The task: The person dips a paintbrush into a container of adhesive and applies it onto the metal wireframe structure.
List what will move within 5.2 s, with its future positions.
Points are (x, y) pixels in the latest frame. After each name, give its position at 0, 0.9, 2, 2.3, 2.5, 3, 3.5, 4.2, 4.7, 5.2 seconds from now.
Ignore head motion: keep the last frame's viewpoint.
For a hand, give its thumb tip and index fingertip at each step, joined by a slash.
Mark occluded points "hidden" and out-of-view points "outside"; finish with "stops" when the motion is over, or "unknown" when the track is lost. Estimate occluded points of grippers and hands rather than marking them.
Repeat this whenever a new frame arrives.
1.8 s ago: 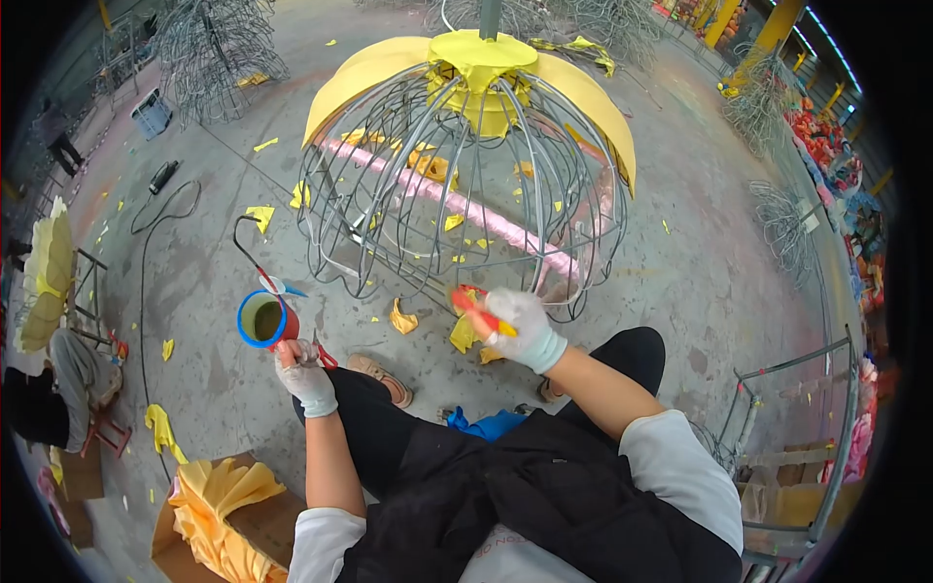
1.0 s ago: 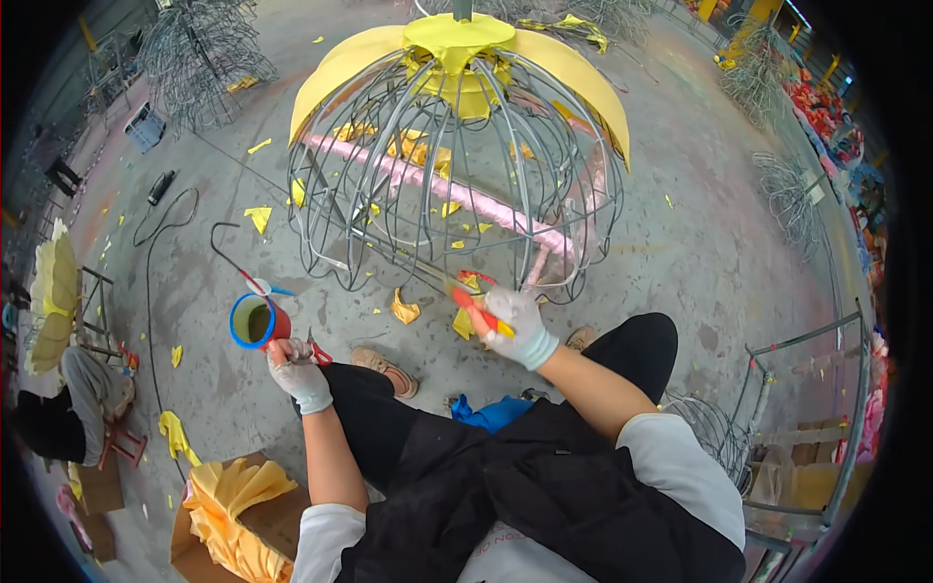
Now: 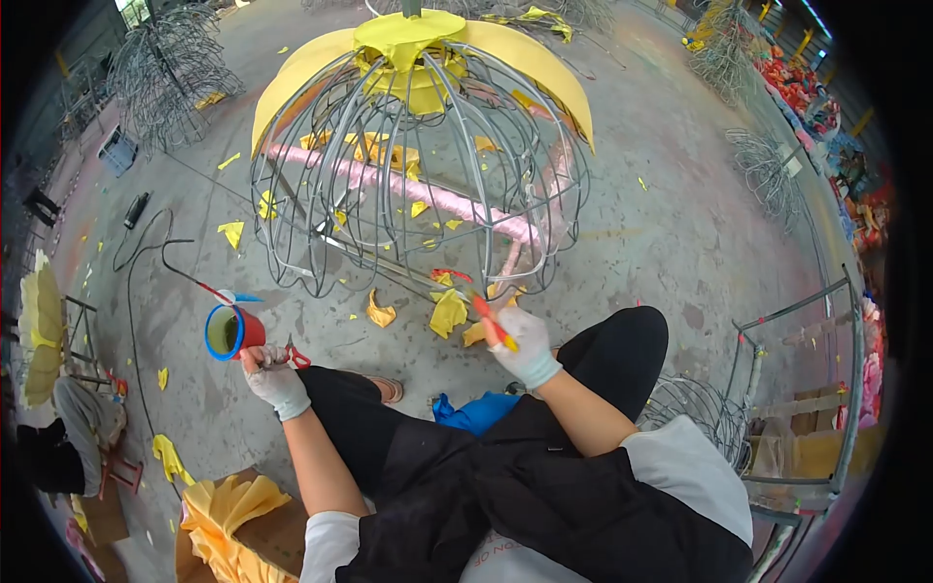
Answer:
red paintbrush with yellow tip: (490, 318) (474, 312) (442, 305) (443, 285) (450, 288) (521, 309) (529, 246) (535, 199) (530, 111) (521, 293)
right hand: (480, 332)/(485, 324) (475, 332)/(477, 321) (475, 315)/(464, 304) (472, 286)/(467, 282) (480, 297)/(477, 288) (535, 323)/(532, 308) (550, 270)/(543, 261) (552, 206)/(543, 194) (552, 131)/(543, 115) (541, 340)/(528, 330)

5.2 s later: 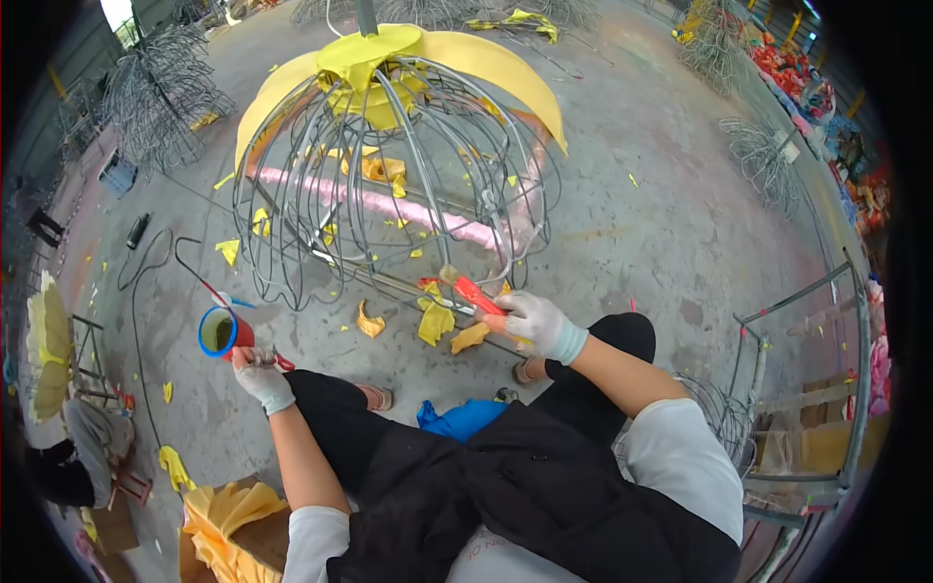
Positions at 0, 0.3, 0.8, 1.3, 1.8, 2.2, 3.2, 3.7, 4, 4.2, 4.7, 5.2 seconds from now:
red paintbrush with yellow tip: (480, 299) (480, 318) (506, 312) (498, 327) (515, 326) (544, 322) (501, 332) (514, 322) (490, 326) (504, 325) (548, 313) (558, 297)
red adhesive cup with blue rim and hook: (224, 334) (225, 334) (221, 338) (220, 341) (224, 338) (224, 338) (225, 335) (226, 333) (226, 333) (227, 334) (302, 370) (386, 375)
red-handled scissors: (281, 361) (281, 364) (277, 366) (277, 366) (282, 363) (282, 364) (283, 360) (283, 358) (283, 360) (284, 359) (361, 397) (427, 418)
right hand: (503, 345)/(487, 335) (501, 341)/(491, 328) (512, 336)/(511, 319) (513, 337)/(510, 329) (513, 343)/(514, 332) (545, 337)/(544, 327) (509, 346)/(508, 334) (521, 338)/(520, 328) (496, 343)/(498, 331) (513, 340)/(513, 328) (552, 326)/(552, 319) (573, 287)/(570, 290)

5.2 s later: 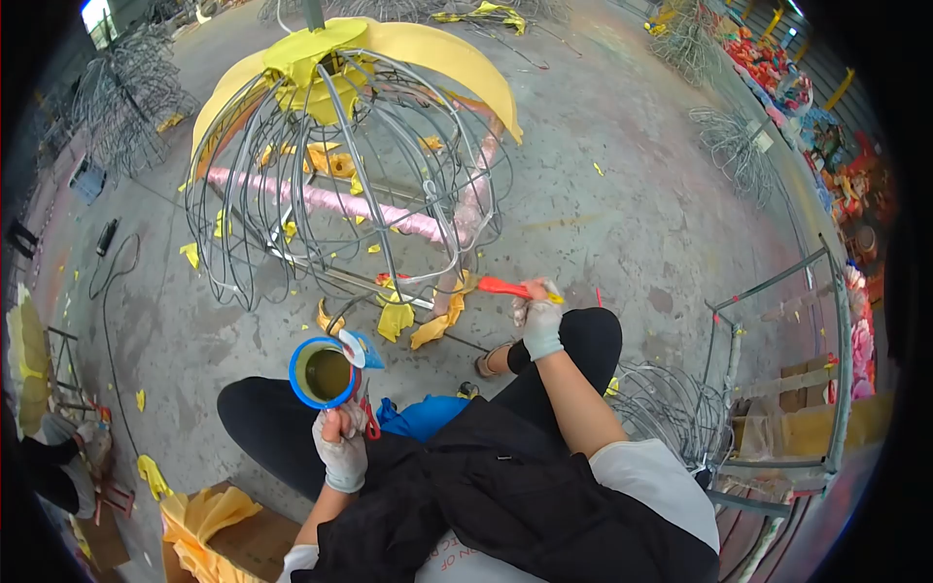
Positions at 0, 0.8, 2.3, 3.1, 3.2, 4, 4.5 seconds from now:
red paintbrush with yellow tip: (507, 289) (484, 177) (379, 359) (387, 332) (388, 331) (458, 138) (335, 45)
red adhesive cup with blue rim and hook: (325, 375) hidden (353, 350) (341, 339) (339, 339) (191, 347) hidden
red-handled scissors: (369, 418) hidden hidden hidden hidden (249, 377) hidden
right hand: (523, 278)/(520, 281) (522, 169)/(517, 175) (400, 359)/(399, 362) (435, 317)/(416, 323) (434, 314)/(415, 321) (490, 130)/(486, 133) (344, 50)/(348, 44)

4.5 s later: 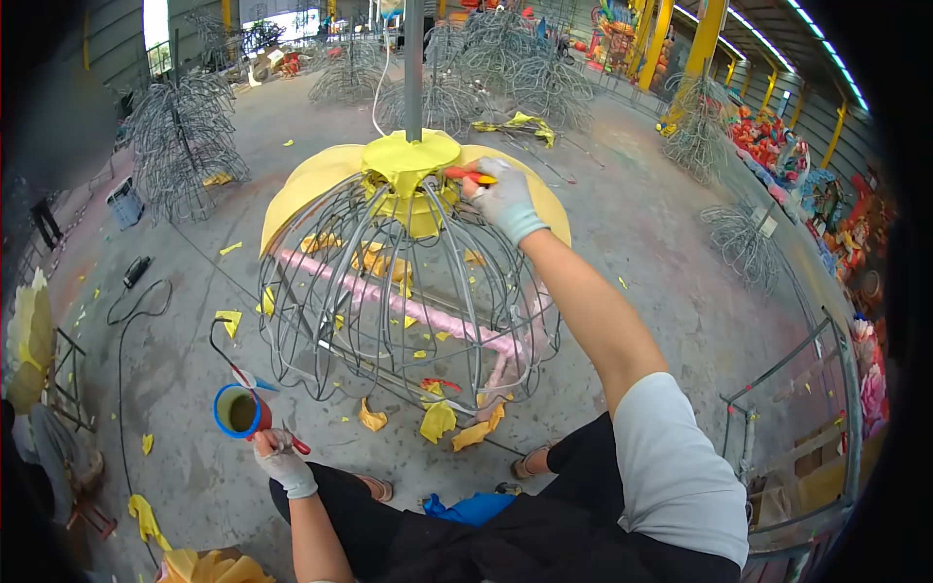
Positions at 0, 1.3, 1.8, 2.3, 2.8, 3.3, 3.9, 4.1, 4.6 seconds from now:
red paintbrush with yellow tip: (464, 175) (556, 244) (561, 385) (578, 389) (581, 369) (578, 391) (578, 372) (585, 369) (590, 338)
red adhesive cup with blue rim and hook: hidden (255, 416) (257, 415) (258, 419) (341, 448) (467, 458) (481, 463) (483, 461) (476, 452)
red-handled scissors: hidden (311, 444) (312, 447) (315, 448) (405, 486) (508, 500) (519, 504) (520, 505) (514, 495)
right hand: (472, 182)/(474, 176) (569, 259)/(566, 259) (567, 412)/(568, 402) (575, 406)/(575, 402) (583, 379)/(583, 377) (582, 401)/(582, 401) (585, 381)/(584, 380) (589, 380)/(591, 377) (587, 354)/(592, 345)

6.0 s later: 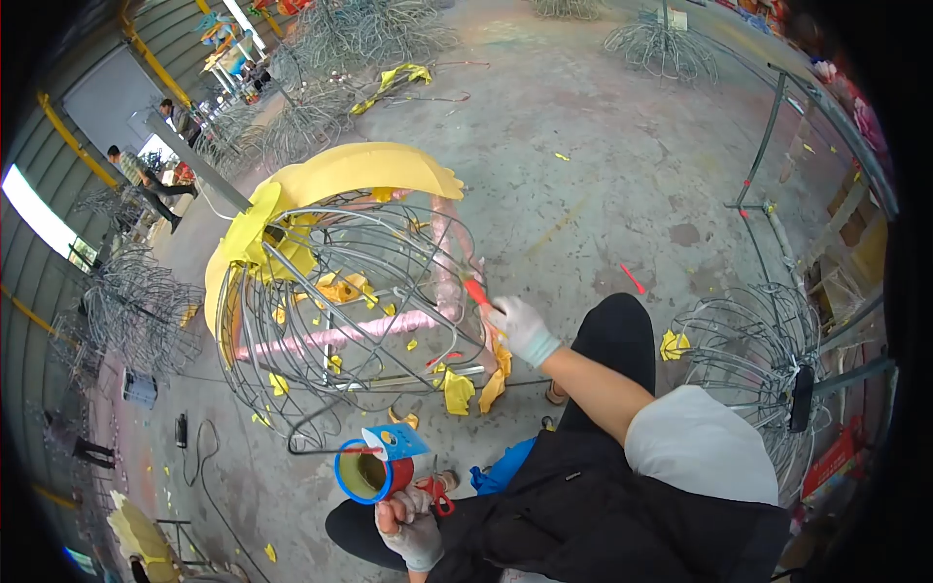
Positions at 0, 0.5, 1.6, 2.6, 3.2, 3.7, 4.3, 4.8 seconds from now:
red paintbrush with yellow tip: (478, 293) (500, 289) (507, 318) (395, 461) (426, 391) (428, 323) (349, 161) (367, 180)
red adhesive cup with blue rim and hook: hidden (376, 460) (374, 456) (402, 438) (392, 427) (368, 424) (299, 480) (293, 478)
red-handled scissors: hidden (439, 483) (427, 498) hidden hidden (428, 469) (363, 493) (360, 487)
right hand: (491, 323)/(487, 310) (512, 290)/(510, 289) (521, 326)/(521, 319) (403, 466)/(386, 458) (458, 354)/(454, 375) (453, 307)/(460, 326) (361, 148)/(356, 145) (374, 176)/(374, 176)

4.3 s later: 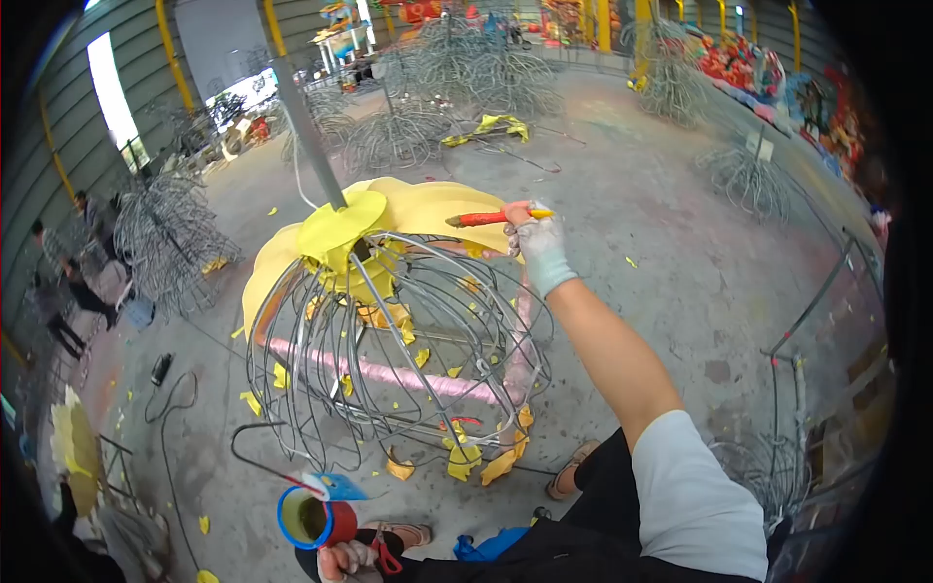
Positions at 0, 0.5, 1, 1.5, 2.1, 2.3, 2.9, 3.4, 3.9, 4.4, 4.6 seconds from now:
red paintbrush with yellow tip: (491, 219) (492, 240) (438, 224) (434, 227) (527, 254) (495, 236) (535, 257) (550, 270) (532, 253) (474, 225) (494, 237)
red adhesive cup with blue rim and hook: (315, 519) (307, 514) (311, 509) (315, 505) (328, 499) (336, 497) (336, 503) (346, 504) (344, 510) (335, 510) (322, 511)
red-handled scissors: (383, 552) (379, 543) (383, 538) (386, 532) (397, 530) (407, 530) (407, 529) (418, 533) (418, 536) (407, 537) (393, 539)
right hand: (510, 210)/(505, 205) (500, 240)/(500, 240) (443, 216)/(443, 214) (441, 235)/(436, 226) (525, 250)/(522, 244) (502, 238)/(503, 238) (543, 248)/(542, 253) (566, 262)/(567, 268) (558, 250)/(557, 258) (494, 213)/(493, 221) (507, 223)/(511, 228)

